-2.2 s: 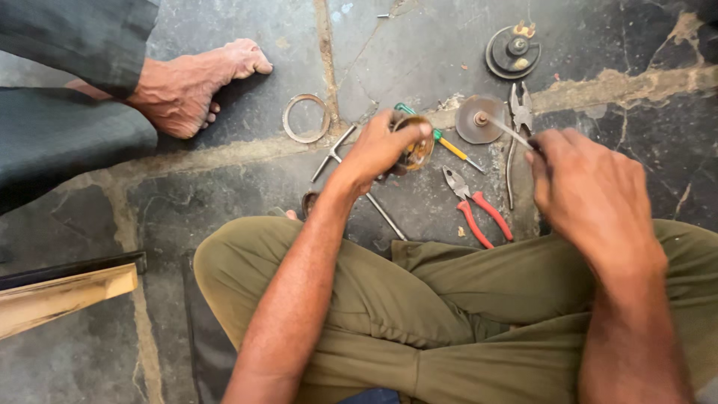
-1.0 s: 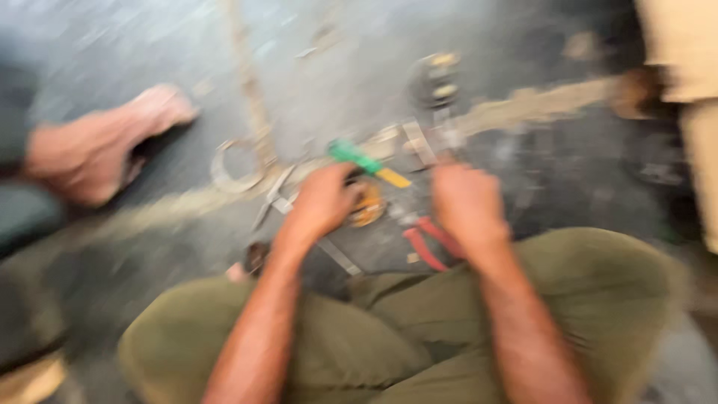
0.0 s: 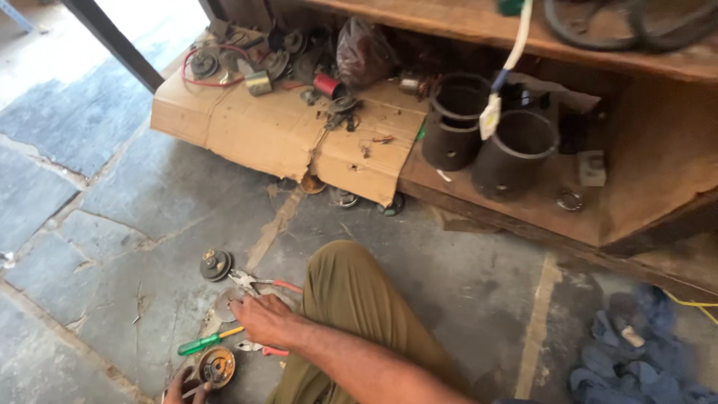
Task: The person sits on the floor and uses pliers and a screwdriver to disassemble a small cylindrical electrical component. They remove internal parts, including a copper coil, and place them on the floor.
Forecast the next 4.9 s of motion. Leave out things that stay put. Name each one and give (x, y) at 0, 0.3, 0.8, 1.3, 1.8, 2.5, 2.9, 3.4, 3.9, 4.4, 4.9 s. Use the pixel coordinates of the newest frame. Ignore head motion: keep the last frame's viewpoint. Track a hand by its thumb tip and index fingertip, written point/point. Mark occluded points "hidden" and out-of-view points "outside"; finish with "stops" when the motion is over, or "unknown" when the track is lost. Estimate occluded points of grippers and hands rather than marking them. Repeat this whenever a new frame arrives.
thin metal screwdriver shaft: hidden hidden hidden hidden (178, 352) (171, 345) (172, 356) (180, 351) (207, 346) (216, 350) (219, 353)
small pliers with two red handles: (265, 349) hidden hidden hidden hidden hidden (265, 319) (265, 310) (254, 307) (251, 329) (263, 341)
large pliers with one red and one bare handle: (258, 285) (258, 285) (258, 285) (258, 285) (258, 285) (258, 285) (258, 285) (258, 285) (258, 285) (258, 285) (269, 295)
left hand: (221, 357)/(192, 336) (226, 347)/(193, 319) (242, 345)/(243, 332) (204, 327)/(202, 320) (191, 348)/(193, 345) (187, 345)/(192, 340) (183, 362)/(183, 362) (194, 358)/(191, 359) (211, 360)/(207, 356) (217, 368)/(215, 355) (215, 374)/(218, 356)
right hand: (252, 324)/(244, 310) (246, 338)/(239, 330) (239, 363)/(235, 347) (285, 345)/(276, 318) (290, 347)/(279, 328) (290, 338)/(275, 311) (253, 331)/(270, 326) (256, 319)/(263, 303) (243, 318)/(244, 306) (258, 348)/(249, 312) (275, 331)/(272, 288)

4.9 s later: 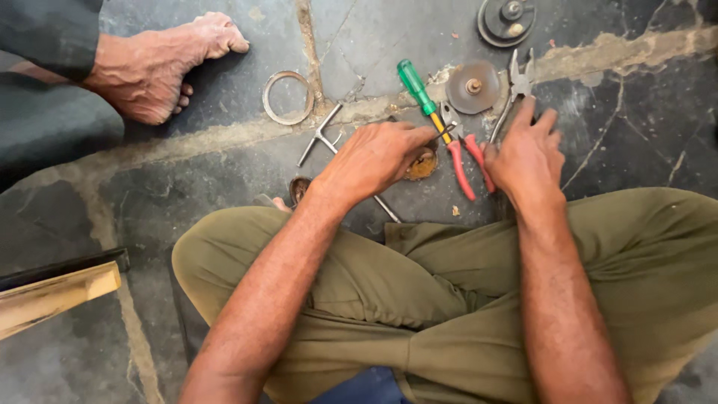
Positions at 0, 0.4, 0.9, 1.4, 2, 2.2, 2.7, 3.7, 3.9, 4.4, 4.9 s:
round metal housing with rusty interior: (420, 162) (420, 162) (420, 162) (420, 162) (421, 156) (410, 139) (384, 112) (386, 99) (386, 97) (358, 150) (378, 140)
thin metal screwdriver shaft: (440, 135) (434, 128) (426, 139) (434, 148) (443, 158) (451, 173) (446, 111) (441, 109) (437, 134) (386, 77) (367, 64)
large pliers with one red and one bare handle: (517, 99) (515, 100) (601, 96) (596, 144) (574, 139) (572, 135) (572, 125) (522, 109) (504, 116) stops
left hand: (419, 154)/(435, 136) (425, 152)/(422, 143) (414, 159)/(418, 143) (414, 166)/(430, 152) (412, 163)/(435, 152) (413, 167)/(429, 161) (402, 132)/(416, 116) (407, 127)/(410, 117) (402, 130)/(403, 119) (375, 130)/(349, 111) (390, 128)/(372, 114)
right hand: (484, 150)/(535, 97) (492, 132)/(531, 111) (592, 137)/(585, 116) (562, 238)/(587, 167) (543, 219)/(577, 152) (530, 216)/(580, 155) (531, 198)/(597, 153) (504, 158)/(542, 116) (493, 159)/(523, 122) (491, 156)/(515, 119) (492, 153)/(513, 119)

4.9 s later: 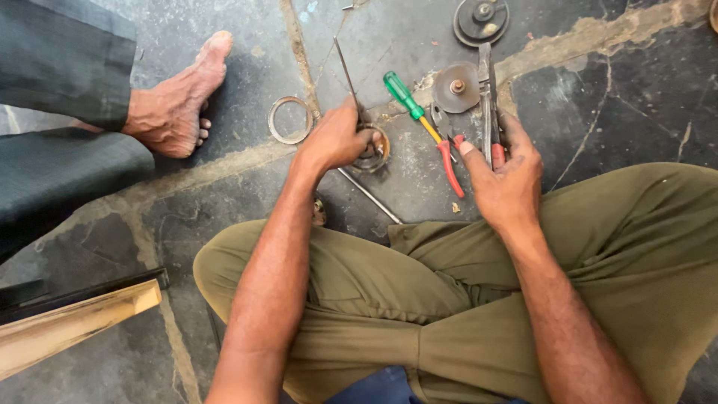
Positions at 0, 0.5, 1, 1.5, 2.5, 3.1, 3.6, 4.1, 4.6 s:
round metal housing with rusty interior: (369, 148) (389, 133) (398, 144) (401, 141) (405, 145) (406, 143) (387, 141) (408, 150) (416, 150)
thin metal screwdriver shaft: (348, 79) (411, 79) (432, 108) (425, 86) (431, 105) (422, 100) (367, 64) (434, 125) (452, 135)
large pliers with one red and one bare handle: (489, 108) (470, 124) (561, 271) (400, 208) (468, 193) (386, 151) (477, 117) (409, 142) (409, 142)
left hand: (375, 134)/(358, 124) (405, 123)/(386, 106) (405, 129)/(390, 117) (413, 133)/(393, 119) (413, 140)/(396, 125) (414, 135)/(394, 117) (397, 114)/(385, 103) (420, 149)/(416, 129) (409, 143)/(425, 128)
right hand: (464, 145)/(483, 112) (466, 162)/(511, 107) (464, 186)/(473, 112) (451, 184)/(440, 137) (476, 189)/(488, 118) (455, 177)/(453, 93) (481, 149)/(513, 91) (438, 119)/(450, 90) (449, 121)/(450, 113)

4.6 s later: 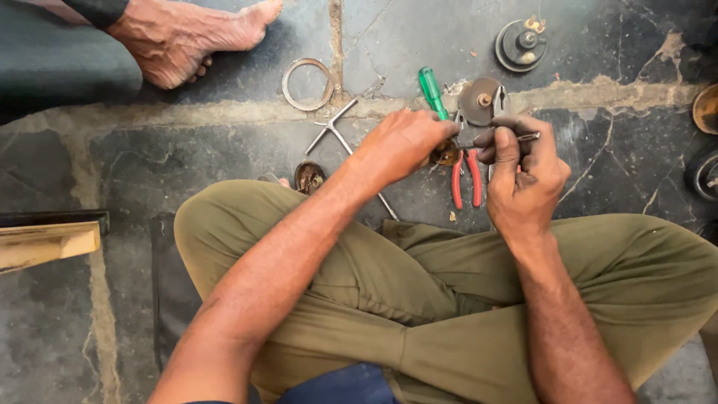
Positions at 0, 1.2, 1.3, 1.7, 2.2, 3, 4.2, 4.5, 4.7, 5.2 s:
round metal housing with rusty interior: (443, 149) (435, 147) (435, 148) (436, 149) (438, 155) (430, 164) (413, 129) stops
thin metal screwdriver shaft: (500, 141) (503, 145) (498, 144) (488, 143) (501, 133) (477, 136) (427, 92) (438, 108) (442, 108) (428, 108)
large pliers with one red and one bare handle: (498, 118) (498, 118) (498, 118) (498, 118) (498, 118) (498, 118) (504, 137) (548, 149) (663, 193) (607, 196)
left hand: (433, 141)/(451, 131) (421, 131)/(427, 126) (422, 131)/(428, 126) (424, 131)/(428, 124) (439, 147)/(456, 132) (443, 156)/(457, 140) (416, 112)/(421, 109) (417, 118)/(425, 110) (418, 124)/(422, 119) (412, 124)/(419, 121)
right hand: (503, 127)/(503, 120) (535, 135)/(525, 130) (530, 134)/(520, 129) (510, 132)/(507, 127) (521, 113)/(513, 119) (482, 127)/(486, 117) (481, 156)/(520, 140) (504, 168)/(542, 121) (542, 188)/(667, 166) (529, 204)/(632, 161)

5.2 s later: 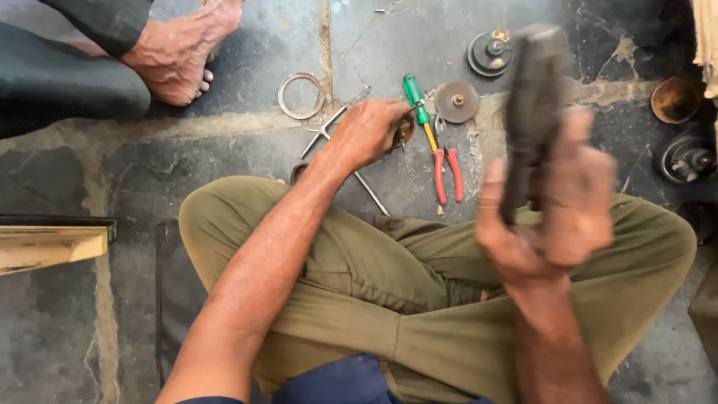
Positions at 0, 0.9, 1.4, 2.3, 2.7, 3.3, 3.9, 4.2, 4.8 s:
round metal housing with rusty interior: (401, 129) (405, 139) (410, 151) (415, 137) (413, 134) (411, 135) (407, 137) (408, 134) (393, 144)
thin metal screwdriver shaft: (411, 110) (416, 98) (434, 110) (437, 112) (432, 121) (429, 116) (427, 122) (417, 117) (378, 100)
large pliers with one red and one bare handle: (532, 121) (566, 100) (622, 117) (536, 112) (615, 120) (653, 162) (629, 200) (517, 115) (467, 138)
left hand: (398, 125)/(404, 122) (407, 129)/(418, 118) (413, 135)/(416, 129) (414, 131)/(416, 126) (415, 134)/(420, 126) (409, 133)/(418, 125) (409, 133)/(420, 119) (405, 134)/(414, 126) (393, 122)/(399, 106)
right hand: (494, 167)/(560, 109) (516, 160)/(592, 101) (533, 178)/(649, 127) (497, 167)/(567, 101) (533, 199)/(658, 161) (516, 188)/(606, 122) (487, 179)/(551, 120) (488, 191)/(546, 141) (453, 169)/(486, 121)

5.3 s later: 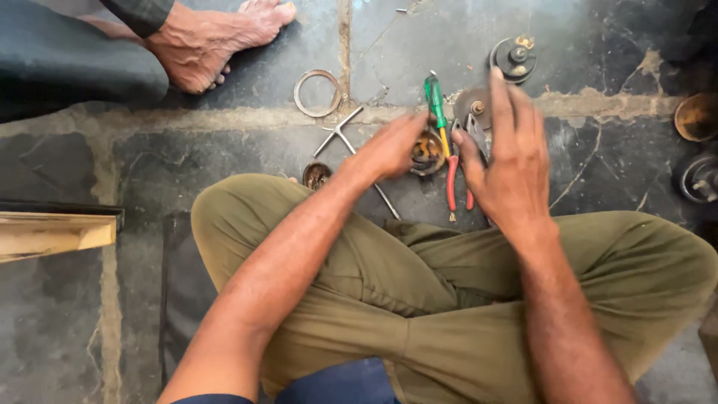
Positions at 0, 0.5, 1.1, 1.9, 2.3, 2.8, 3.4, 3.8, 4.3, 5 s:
round metal housing with rusty interior: (424, 153) (429, 164) (410, 111) (384, 112) (370, 109) (367, 83) (377, 96) (395, 109) (384, 101) (340, 84)
thin metal screwdriver shaft: (431, 101) (457, 146) (467, 126) (400, 141) (385, 139) (389, 136) (393, 117) (409, 120) (393, 119) (356, 173)
left hand: (410, 156)/(426, 123) (420, 149)/(418, 142) (418, 90)/(405, 87) (367, 58)/(386, 83) (343, 62)/(360, 81) (329, 37)/(357, 44) (347, 28)/(394, 41) (380, 40)/(425, 60) (365, 44)/(391, 62) (300, 58)/(325, 60)
right hand: (457, 143)/(496, 82) (476, 130)/(493, 107) (470, 132)/(497, 124) (430, 183)/(421, 161) (402, 169)/(394, 177) (411, 167)/(402, 166) (432, 174)/(415, 130) (449, 167)/(427, 131) (422, 172)/(413, 131) (371, 205)/(369, 181)

